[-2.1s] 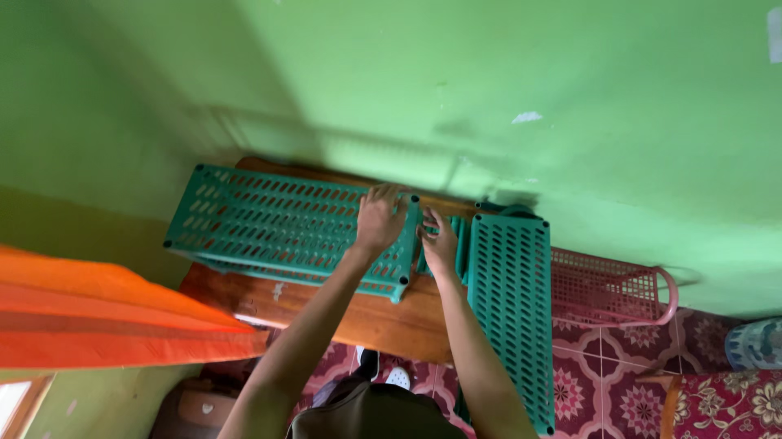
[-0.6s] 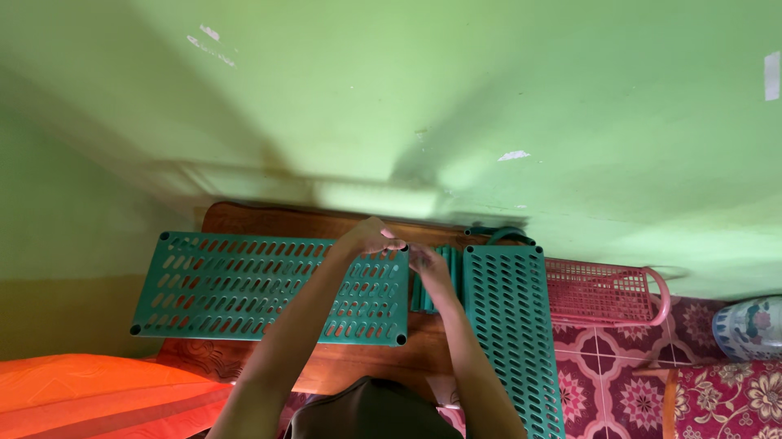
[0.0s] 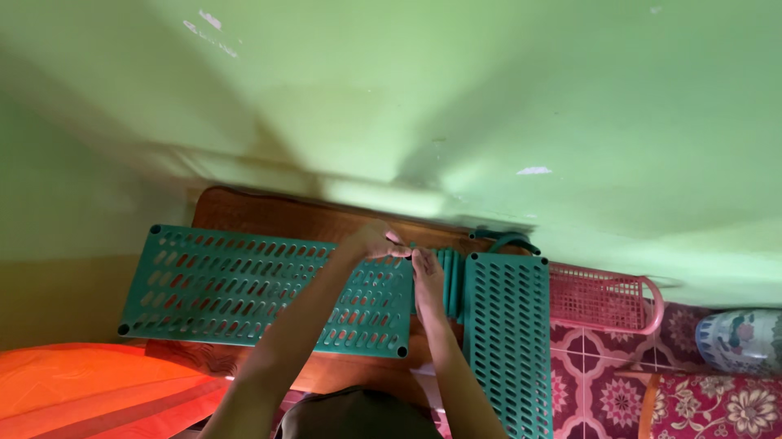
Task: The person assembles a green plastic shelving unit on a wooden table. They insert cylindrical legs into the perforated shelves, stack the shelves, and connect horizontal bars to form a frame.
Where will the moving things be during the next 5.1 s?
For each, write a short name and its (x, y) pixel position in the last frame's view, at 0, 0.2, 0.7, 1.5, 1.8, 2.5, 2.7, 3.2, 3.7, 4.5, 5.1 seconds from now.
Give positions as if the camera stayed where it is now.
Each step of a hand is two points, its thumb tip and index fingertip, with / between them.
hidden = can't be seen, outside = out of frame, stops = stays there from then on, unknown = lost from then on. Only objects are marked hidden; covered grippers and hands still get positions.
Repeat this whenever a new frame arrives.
green perforated shelving unit: (269, 290) (272, 288) (270, 293) (262, 287) (275, 284) (270, 239) (267, 228) (282, 232) stops
green plastic leg tube: hidden hidden hidden hidden hidden hidden hidden (409, 287) (409, 287) (405, 294) (409, 339)
left hand: (409, 257)/(403, 253) (409, 252)/(402, 248) (397, 261)/(386, 237) (381, 298)/(374, 272) (301, 319)/(263, 328) (286, 279)/(270, 268) (287, 265)/(272, 261) (326, 296)/(332, 300) (409, 323)/(404, 315) (404, 312)/(392, 313) (401, 326)/(394, 308)
right hand: (416, 253)/(411, 251) (418, 252)/(411, 251) (410, 267)/(411, 257) (405, 287)/(397, 291) (410, 293)/(406, 299) (396, 277)/(394, 277) (394, 262)/(391, 264) (405, 309)/(404, 302) (453, 350)/(448, 344) (443, 345)/(438, 338) (404, 335)/(408, 324)

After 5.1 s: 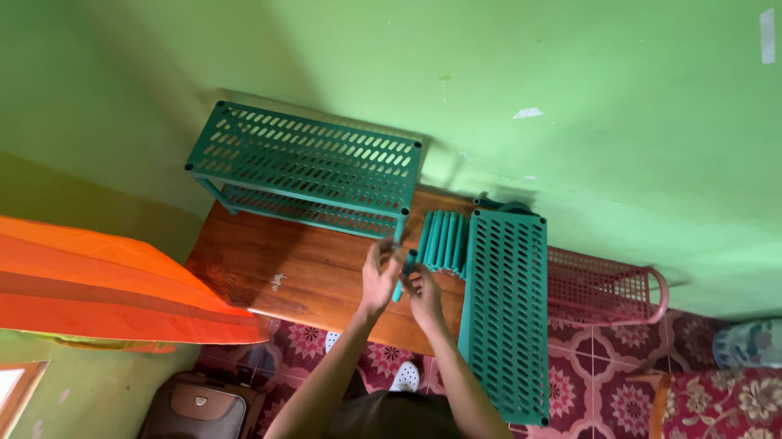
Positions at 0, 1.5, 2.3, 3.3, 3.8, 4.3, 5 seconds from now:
green perforated shelving unit: (308, 165) (255, 211) (246, 224) (262, 206) stops
green plastic leg tube: (404, 276) (319, 275) (294, 298) (311, 281) (313, 278) (312, 297) (312, 297)
left hand: (397, 254)/(392, 243) (292, 277)/(324, 274) (277, 298)/(290, 302) (307, 252)/(308, 289) (315, 253)/(318, 277) (371, 324)/(362, 309) (422, 265)/(413, 256)
right hand: (400, 277)/(404, 269) (323, 277)/(326, 262) (297, 307)/(299, 292) (317, 306)/(325, 289) (320, 301)/(327, 282) (383, 308)/(383, 305) (454, 277)/(458, 272)

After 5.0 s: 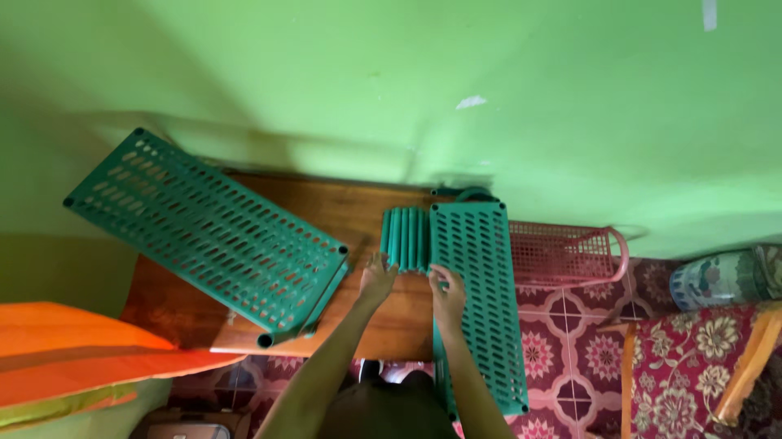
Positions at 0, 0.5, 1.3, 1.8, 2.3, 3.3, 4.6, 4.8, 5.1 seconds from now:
green perforated shelving unit: (210, 234) (210, 234) (210, 234) (210, 234) (210, 234) (183, 276) (143, 315) stops
green plastic leg tube: hidden hidden (392, 260) (381, 258) (365, 234) (325, 304) (329, 312) (322, 306) (301, 309)
left hand: (397, 262)/(387, 254) (398, 263)/(387, 260) (391, 288)/(388, 288) (365, 331)/(373, 315) (260, 336)/(258, 342) (191, 373)/(184, 345) (164, 424)/(151, 422) (246, 392)/(225, 383) (252, 384)/(241, 378)
right hand: (431, 273)/(434, 266) (435, 274)/(435, 266) (397, 274)/(380, 249) (369, 271)/(370, 263) (340, 251)/(353, 237) (290, 337)/(319, 329) (304, 323)/(309, 316) (299, 309)/(300, 315) (277, 308)/(285, 316)

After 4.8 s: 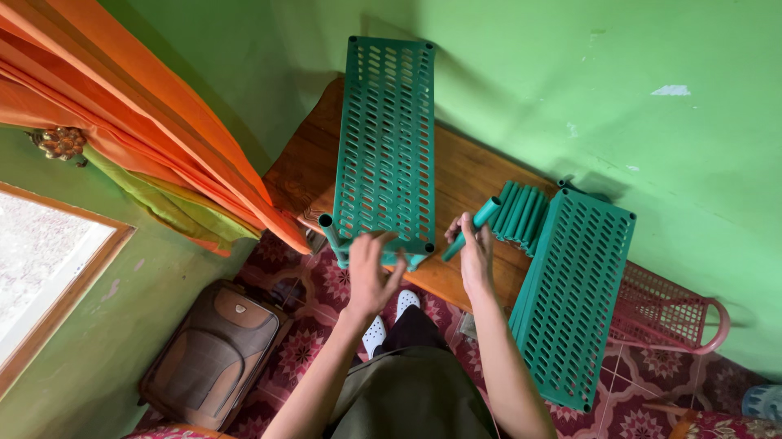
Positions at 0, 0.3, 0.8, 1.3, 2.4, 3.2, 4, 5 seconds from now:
green perforated shelving unit: (386, 149) (386, 149) (391, 147) (388, 145) (377, 153) (364, 187) (368, 200) (392, 167)
green plastic leg tube: (472, 228) (467, 217) (454, 225) (447, 234) (295, 79) stops
left hand: (400, 253)/(390, 237) (402, 251)/(395, 243) (427, 258)/(421, 248) (434, 259)/(434, 247) (382, 242)/(384, 233) (328, 270)/(331, 260) (326, 272)/(336, 268) (314, 199)/(318, 192)
right hand: (468, 215)/(460, 222) (466, 201)/(465, 211) (442, 215)/(450, 230) (429, 218)/(439, 242) (464, 202)/(449, 203) (399, 206)/(394, 196) (379, 235)/(376, 231) (484, 206)/(480, 201)

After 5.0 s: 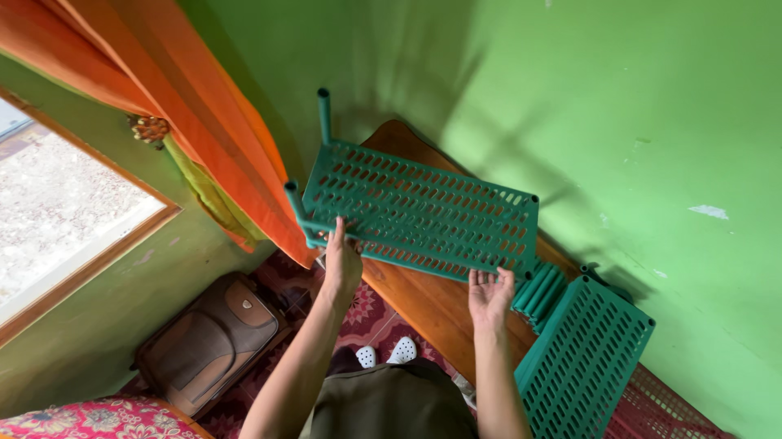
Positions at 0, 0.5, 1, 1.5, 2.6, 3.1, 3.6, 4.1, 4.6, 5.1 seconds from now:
green perforated shelving unit: (419, 210) (434, 202) (444, 190) (436, 186) stops
green plastic leg tube: hidden hidden hidden hidden (534, 292) (535, 294) (530, 332) (509, 311) (509, 287) (517, 264)
green plastic leg tube: hidden hidden hidden hidden (542, 298) (539, 300) (548, 329) (553, 324) (551, 322) (551, 311)
left hand: (340, 220)/(345, 214) (398, 203)/(391, 202) (433, 206)/(428, 203) (475, 337)/(474, 332) (527, 337)/(543, 317) (527, 335)/(529, 317) (523, 350)/(526, 341) (497, 318)/(483, 297) (493, 294)/(501, 284) (522, 273)/(526, 265)
right hand: (499, 268)/(496, 261) (492, 270)/(488, 263) (478, 269)/(465, 269) (504, 334)/(499, 335) (564, 360)/(556, 356) (564, 360)/(556, 357) (528, 337)/(544, 316) (538, 322)/(537, 318) (521, 316)/(524, 320) (517, 308)/(511, 306)

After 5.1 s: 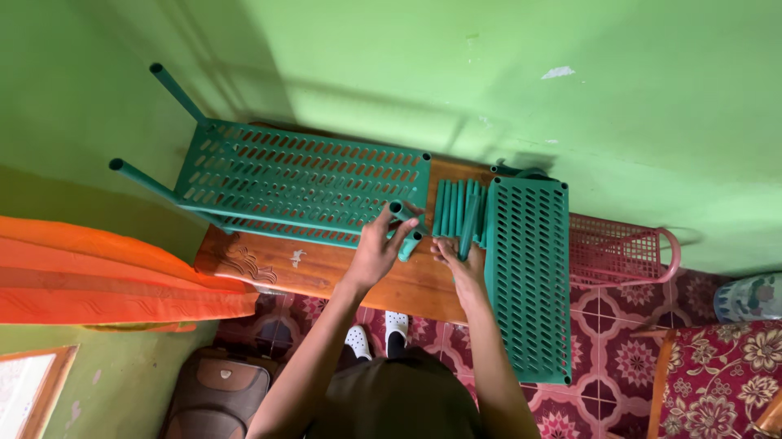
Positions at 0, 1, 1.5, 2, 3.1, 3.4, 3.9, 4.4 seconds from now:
green plastic leg tube: (404, 218) (421, 222) (412, 226) (413, 230) (413, 240) (413, 243) (415, 228) (426, 258)
green plastic leg tube: (469, 223) (466, 184) (446, 198) (450, 141) (419, 134) (421, 141) (422, 135) (442, 162)
left hand: (414, 223)/(414, 212) (438, 225)/(430, 220) (431, 219)/(427, 232) (434, 224)/(418, 245) (431, 228)/(413, 249) (429, 229)/(414, 249) (433, 228)/(419, 242) (422, 266)/(407, 251)
right hand: (442, 242)/(438, 242) (442, 206)/(437, 194) (422, 221)/(420, 213) (433, 141)/(433, 152) (399, 135)/(419, 153) (404, 133)/(412, 153) (404, 140)/(412, 149) (449, 240)/(446, 237)

